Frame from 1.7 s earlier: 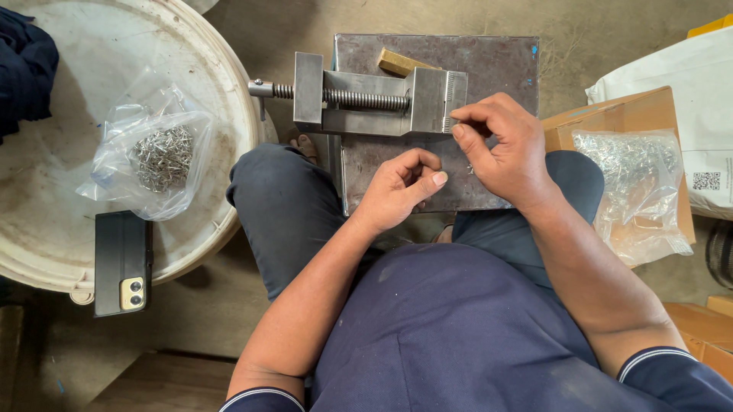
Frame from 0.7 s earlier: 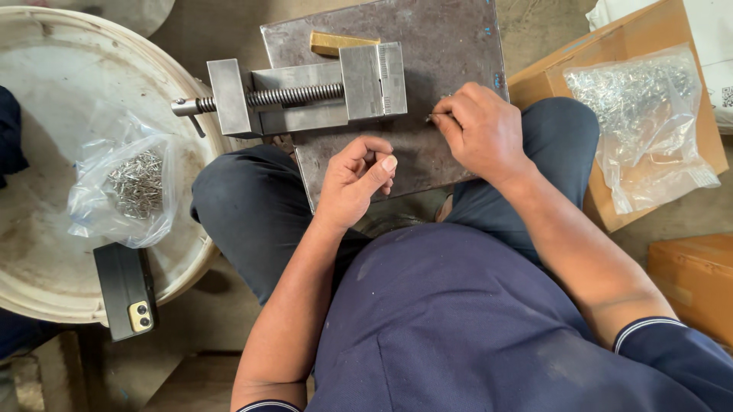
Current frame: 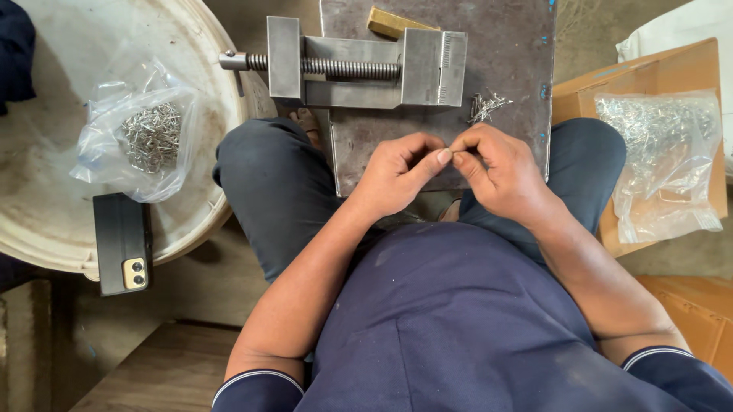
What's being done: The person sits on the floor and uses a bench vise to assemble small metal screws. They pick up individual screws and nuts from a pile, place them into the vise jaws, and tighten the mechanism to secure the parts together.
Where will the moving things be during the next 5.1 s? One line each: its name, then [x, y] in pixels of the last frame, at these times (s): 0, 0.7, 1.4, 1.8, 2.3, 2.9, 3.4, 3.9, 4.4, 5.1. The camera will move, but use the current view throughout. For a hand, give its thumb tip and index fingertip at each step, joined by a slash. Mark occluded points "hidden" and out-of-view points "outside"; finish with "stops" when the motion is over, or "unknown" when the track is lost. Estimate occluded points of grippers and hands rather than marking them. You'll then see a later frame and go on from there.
small silver metal pin: [450, 152] [445, 154] [454, 100] [449, 94] [451, 86] [451, 84] [450, 78] hidden hidden hidden
left hand: [443, 155]/[443, 158] [437, 155]/[440, 173] [437, 140]/[439, 141] [442, 146]/[443, 140] [446, 150]/[446, 144] [448, 152]/[447, 145] [447, 147]/[446, 140] [435, 146]/[433, 138] [438, 148]/[437, 141] [446, 146]/[442, 159]
right hand: [454, 154]/[458, 148] [456, 155]/[449, 147] [459, 101]/[462, 97] [454, 96]/[459, 94] [458, 86]/[463, 84] [460, 84]/[463, 82] [459, 87]/[456, 76] [511, 129]/[514, 120] [481, 123]/[489, 120] [463, 142]/[459, 146]

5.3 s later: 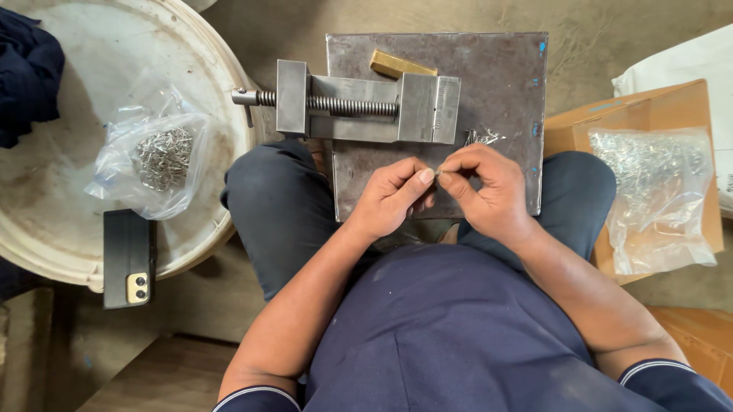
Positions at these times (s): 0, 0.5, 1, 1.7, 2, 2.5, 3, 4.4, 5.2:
small silver metal pin: [436, 174] [426, 135] hidden hidden hidden hidden hidden hidden hidden
small silver metal pin: hidden hidden hidden [454, 168] [452, 176] [438, 174] [437, 126] hidden hidden
small silver metal pin: hidden hidden hidden hidden hidden hidden hidden [454, 165] [443, 131]
left hand: [427, 172]/[433, 185] [432, 178]/[430, 175] [429, 174]/[427, 172] [428, 176]/[425, 173] [435, 180]/[435, 166] [430, 175]/[434, 185] [434, 178]/[435, 174] [430, 177]/[431, 163] [432, 176]/[433, 175]
right hand: [443, 175]/[448, 168] [436, 132]/[438, 127] [482, 154]/[482, 145] [457, 181]/[458, 175] [460, 181]/[461, 179] [441, 179]/[445, 172] [447, 127]/[451, 122] [457, 165]/[460, 162] [453, 133]/[459, 130]

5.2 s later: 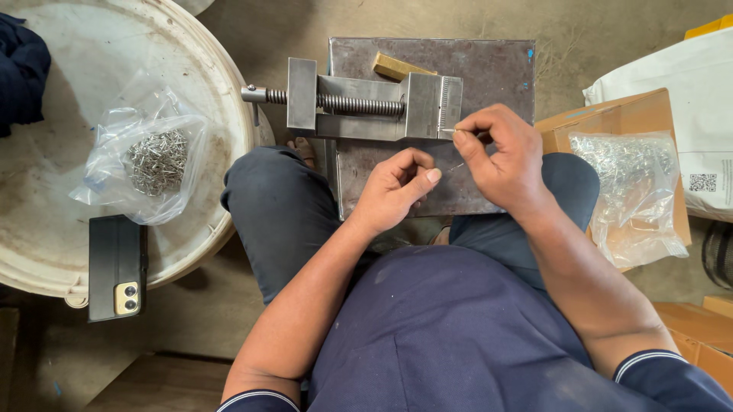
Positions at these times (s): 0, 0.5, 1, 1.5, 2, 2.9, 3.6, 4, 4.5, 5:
small silver metal pin: [456, 167] [456, 167] [456, 167] [451, 169] [448, 174] [445, 136] hidden hidden hidden hidden
small silver metal pin: hidden hidden hidden hidden hidden hidden hidden hidden [471, 161] [458, 171]
left hand: [435, 174]/[435, 173] [439, 177]/[435, 175] [441, 178]/[437, 176] [436, 175]/[433, 172] [439, 179]/[441, 167] [438, 178]/[436, 177] [436, 179]/[434, 176] [434, 180]/[433, 176] [434, 180]/[432, 175] [443, 187]/[439, 168]
right hand: [458, 131]/[464, 128] [453, 127]/[458, 124] [452, 129]/[457, 124] [460, 170]/[462, 166] [458, 172]/[453, 173] [454, 138]/[460, 136] [484, 126]/[487, 123] [484, 156]/[489, 143] [480, 166]/[481, 160] [474, 166]/[471, 171]

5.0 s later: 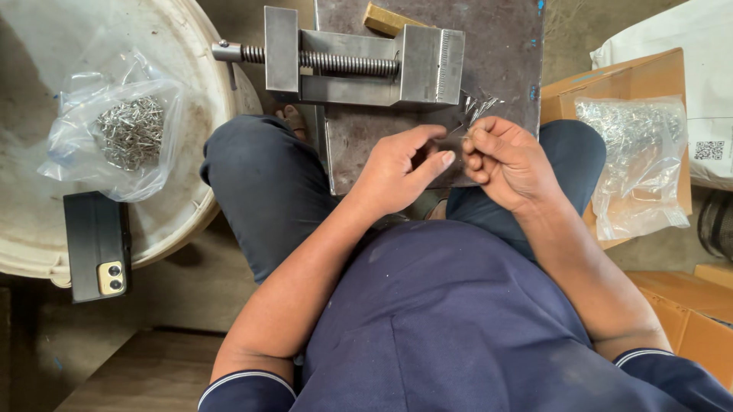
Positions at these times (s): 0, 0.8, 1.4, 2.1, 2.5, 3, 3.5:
small silver metal pin: [464, 137] [449, 135] [451, 96] hidden hidden hidden hidden
left hand: [448, 156]/[443, 133] [438, 143]/[441, 151] [447, 151]/[445, 146] [442, 150]/[442, 143] stops
right hand: [482, 131]/[478, 137] [457, 138]/[463, 134] [461, 97]/[467, 93] [488, 109]/[493, 100] [488, 125]/[492, 117] [479, 127]/[486, 127] [470, 120]/[481, 116]

